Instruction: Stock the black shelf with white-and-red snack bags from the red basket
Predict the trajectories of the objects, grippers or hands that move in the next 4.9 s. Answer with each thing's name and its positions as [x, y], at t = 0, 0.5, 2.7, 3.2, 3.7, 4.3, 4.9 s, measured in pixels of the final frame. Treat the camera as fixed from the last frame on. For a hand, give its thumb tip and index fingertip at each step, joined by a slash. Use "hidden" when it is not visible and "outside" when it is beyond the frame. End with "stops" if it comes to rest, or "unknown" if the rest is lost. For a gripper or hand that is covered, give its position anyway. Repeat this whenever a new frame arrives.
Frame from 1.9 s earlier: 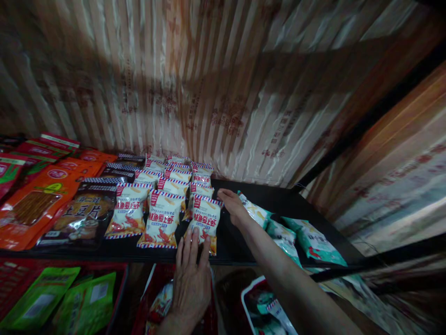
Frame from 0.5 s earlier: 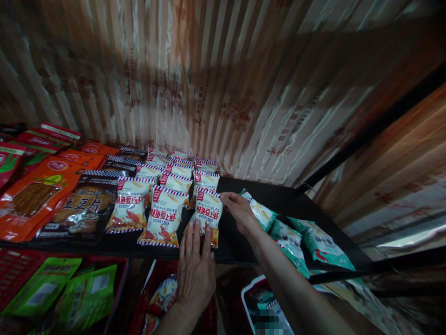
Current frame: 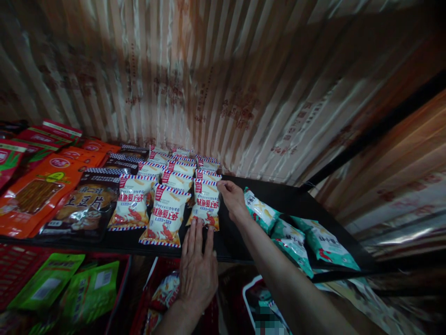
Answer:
white-and-red snack bag: [206, 203] [205, 205] [211, 228] stops
white-and-red snack bag: hidden hidden [177, 308] [177, 308] [186, 323] [204, 316] [196, 313]
right hand: [218, 183]/[217, 185] [221, 201]/[219, 191] unknown

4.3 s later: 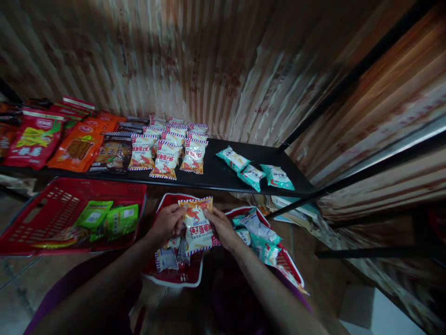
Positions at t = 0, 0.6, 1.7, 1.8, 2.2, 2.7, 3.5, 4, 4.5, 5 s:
white-and-red snack bag: [197, 224] [192, 224] [192, 211] [191, 211] [191, 212] [186, 207] [183, 209] [178, 209] [177, 207] [184, 203]
left hand: [188, 206]/[184, 217] [191, 209]/[191, 210] [189, 208]/[190, 207] [191, 210]/[191, 207] [190, 214]/[189, 210] [185, 211]/[180, 208] [184, 207]/[184, 206] [178, 205]/[179, 208] [177, 205]/[177, 206] [173, 203]/[174, 204]
right hand: [203, 211]/[199, 211] [203, 200]/[197, 202] [203, 200]/[198, 199] [202, 200]/[198, 200] [201, 201]/[198, 199] [198, 206]/[193, 199] [195, 210]/[190, 200] [193, 217]/[190, 202] [195, 209]/[195, 210] [198, 207]/[197, 204]

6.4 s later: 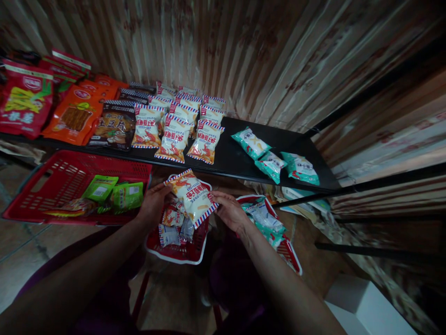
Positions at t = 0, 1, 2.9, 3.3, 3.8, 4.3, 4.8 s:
white-and-red snack bag: [192, 196] [187, 193] [191, 212] [203, 218] [204, 229] [204, 231] [195, 219]

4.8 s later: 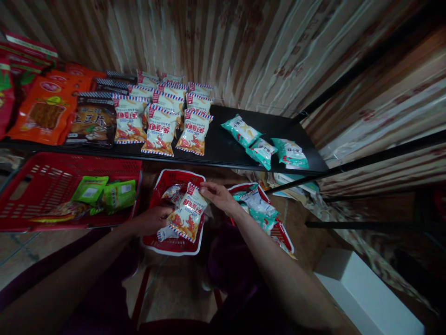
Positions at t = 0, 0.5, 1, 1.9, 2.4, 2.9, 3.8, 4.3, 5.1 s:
white-and-red snack bag: [189, 212] [187, 199] [187, 205] [190, 200] [186, 204] [187, 204] [186, 202] [177, 191] [178, 191]
left hand: [168, 225]/[171, 225] [175, 212]/[175, 216] [178, 216]/[181, 219] [166, 189]/[167, 185] unknown
right hand: [200, 191]/[199, 186] [197, 190]/[195, 186] [194, 192]/[193, 191] [193, 201]/[192, 193] [192, 204]/[188, 197] [194, 203]/[189, 197] [192, 195]/[189, 191] [191, 205]/[192, 210] [185, 213]/[188, 212]

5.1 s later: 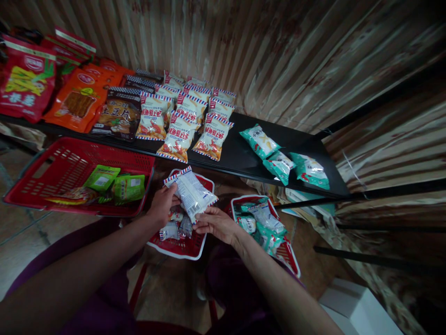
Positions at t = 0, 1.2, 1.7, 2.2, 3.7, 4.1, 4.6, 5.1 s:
white-and-red snack bag: [191, 194] [197, 206] [192, 207] [188, 205] [214, 135] [216, 139] stops
left hand: [179, 183]/[179, 188] [188, 192]/[182, 189] [188, 190]/[192, 195] [188, 190]/[196, 194] [204, 173]/[212, 152] [202, 174]/[215, 155] stops
right hand: [196, 216]/[198, 216] [208, 203]/[205, 192] [211, 202]/[202, 198] [217, 192]/[214, 193] [217, 147]/[222, 143] [220, 152]/[226, 146] [219, 154]/[228, 145] [220, 155]/[225, 147]

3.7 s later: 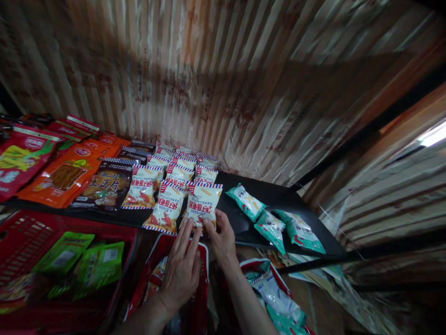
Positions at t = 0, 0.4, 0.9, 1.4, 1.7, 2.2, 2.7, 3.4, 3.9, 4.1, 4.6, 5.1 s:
white-and-red snack bag: [201, 207] [204, 208] [204, 211] [203, 211] [203, 210] [206, 215] [204, 211] [208, 206] [206, 206] [207, 205] [206, 209] [206, 212]
right hand: [205, 220]/[209, 213] [209, 222]/[213, 213] [208, 225]/[216, 211] [209, 225]/[213, 213] [210, 225]/[212, 214] [212, 219]/[211, 210] [212, 211]/[210, 203] [214, 205]/[211, 200] [213, 204]/[213, 199] [211, 209]/[213, 200] [209, 216]/[217, 203] [212, 223]/[217, 210]

